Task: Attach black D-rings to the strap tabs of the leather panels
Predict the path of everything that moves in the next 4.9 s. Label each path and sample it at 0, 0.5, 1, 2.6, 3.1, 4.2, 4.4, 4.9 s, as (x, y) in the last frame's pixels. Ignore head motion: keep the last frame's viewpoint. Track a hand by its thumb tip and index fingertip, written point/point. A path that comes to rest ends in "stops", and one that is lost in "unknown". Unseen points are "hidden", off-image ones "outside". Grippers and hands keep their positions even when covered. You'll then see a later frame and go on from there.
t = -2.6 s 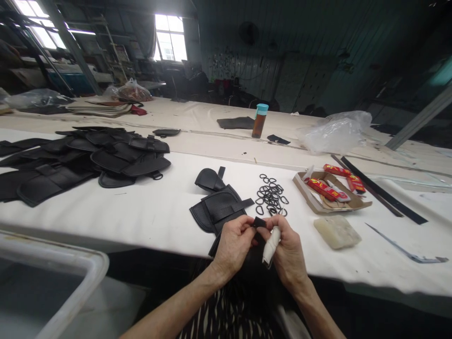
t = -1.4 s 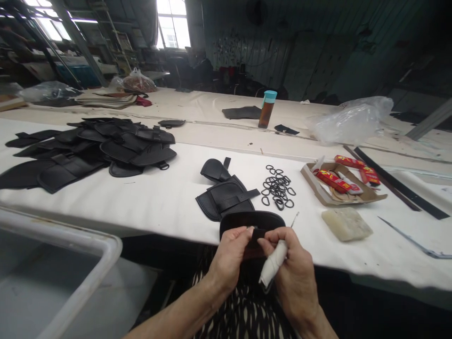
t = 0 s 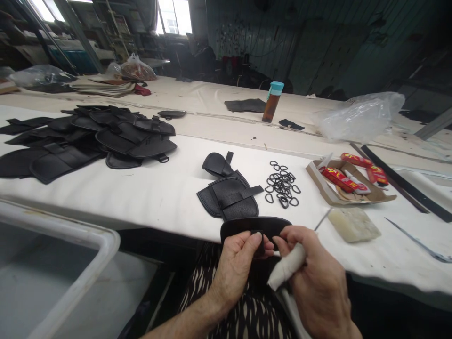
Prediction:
white-handled awl tool: (288, 265) (304, 238) (301, 236) hidden hidden (431, 242) outside (315, 231)
black leather panel with strap tab: (255, 232) (255, 225) (258, 223) (257, 206) (249, 203) (249, 202) (251, 205) (251, 208)
black D-ring: (258, 235) (256, 230) (254, 229) (253, 214) (246, 211) (248, 209) (249, 211) (250, 216)
left hand: (263, 232)/(271, 250) (259, 228)/(268, 239) (259, 225)/(266, 240) (252, 207)/(256, 214) (246, 209)/(252, 209) (248, 210)/(252, 207) (247, 210)/(252, 209) (249, 211)/(256, 215)
right hand: (277, 238)/(281, 242) (277, 219)/(290, 224) (277, 218)/(289, 222) unknown

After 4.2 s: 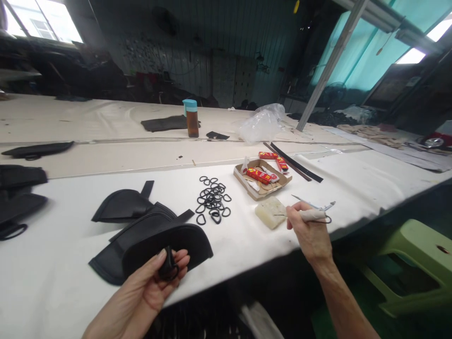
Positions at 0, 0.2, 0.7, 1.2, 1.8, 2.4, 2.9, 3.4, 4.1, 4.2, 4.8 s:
white-handled awl tool: (308, 216) (325, 230) (229, 256) (223, 254) (212, 289) (245, 302) (260, 294) (273, 287) (195, 245) (193, 243) (213, 236)
black leather panel with strap tab: (168, 248) (168, 252) (160, 262) (157, 264) (155, 265) (158, 269) (135, 268) outside hidden hidden hidden
black leather panel with strap tab: (141, 231) (141, 231) (141, 231) (141, 231) (141, 231) (141, 231) (141, 231) (141, 231) (150, 272) (149, 273) (169, 292)
black D-ring: (169, 258) (169, 261) (166, 271) (165, 271) (163, 273) (164, 273) (141, 279) hidden hidden hidden hidden
left hand: (171, 257)/(174, 253) (168, 260)/(173, 256) (165, 263)/(174, 264) (163, 266)/(175, 265) (162, 263)/(171, 269) (162, 264)/(169, 270) (138, 272)/(144, 273) (49, 176)/(72, 179) (171, 231)/(163, 233) (166, 230)/(158, 236) (180, 244)/(181, 244)
right hand: (289, 207)/(293, 222) (292, 215)/(294, 230) (207, 246)/(205, 259) (199, 247)/(200, 260) (180, 287)/(179, 289) (214, 297)/(214, 302) unknown

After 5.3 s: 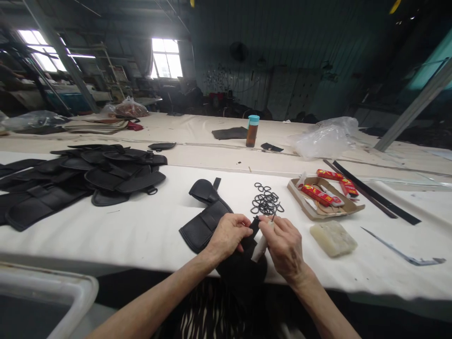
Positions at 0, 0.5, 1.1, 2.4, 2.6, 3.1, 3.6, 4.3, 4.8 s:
white-handled awl tool: (261, 247) (258, 252) (275, 237) (256, 275) (255, 270) (254, 267) (271, 267) (273, 237) (274, 241)
black leather panel with strap tab: (242, 266) (243, 260) (249, 261) (232, 243) (231, 242) (232, 242) (234, 241) (240, 236) (241, 237)
black D-ring: (256, 222) (250, 225) (248, 227) hidden hidden hidden (238, 253) (239, 247) (239, 249)
left hand: (253, 232)/(253, 232) (249, 227)/(250, 222) (244, 231)/(242, 225) (235, 242)/(243, 251) (236, 246)/(242, 254) (243, 247)/(250, 244) (240, 246)/(246, 258) (242, 244)/(245, 254) (242, 243)/(245, 254)
right hand: (265, 227)/(258, 228) (258, 230)/(253, 235) (259, 224)/(267, 226) (248, 255)/(251, 259) (247, 252)/(252, 258) (247, 249)/(255, 258) (263, 251)/(269, 250) (257, 227)/(266, 229) (256, 229)/(266, 231)

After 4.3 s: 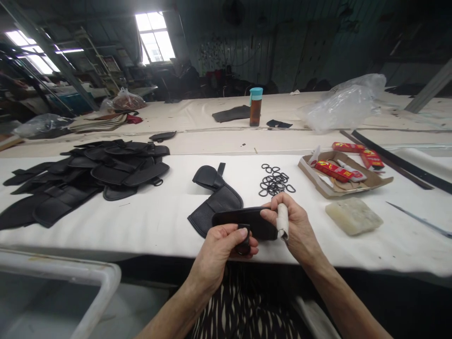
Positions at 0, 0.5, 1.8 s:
white-handled awl tool: (282, 220) (284, 224) (434, 266)
black leather panel with strap tab: (246, 222) (246, 223) (248, 211)
black D-ring: (246, 233) (246, 234) (246, 219)
left hand: (249, 229)/(253, 239) (249, 229)/(254, 239) (247, 214)/(250, 219)
right hand: (264, 211)/(274, 212) (263, 213)/(274, 215) (390, 235)/(373, 235)

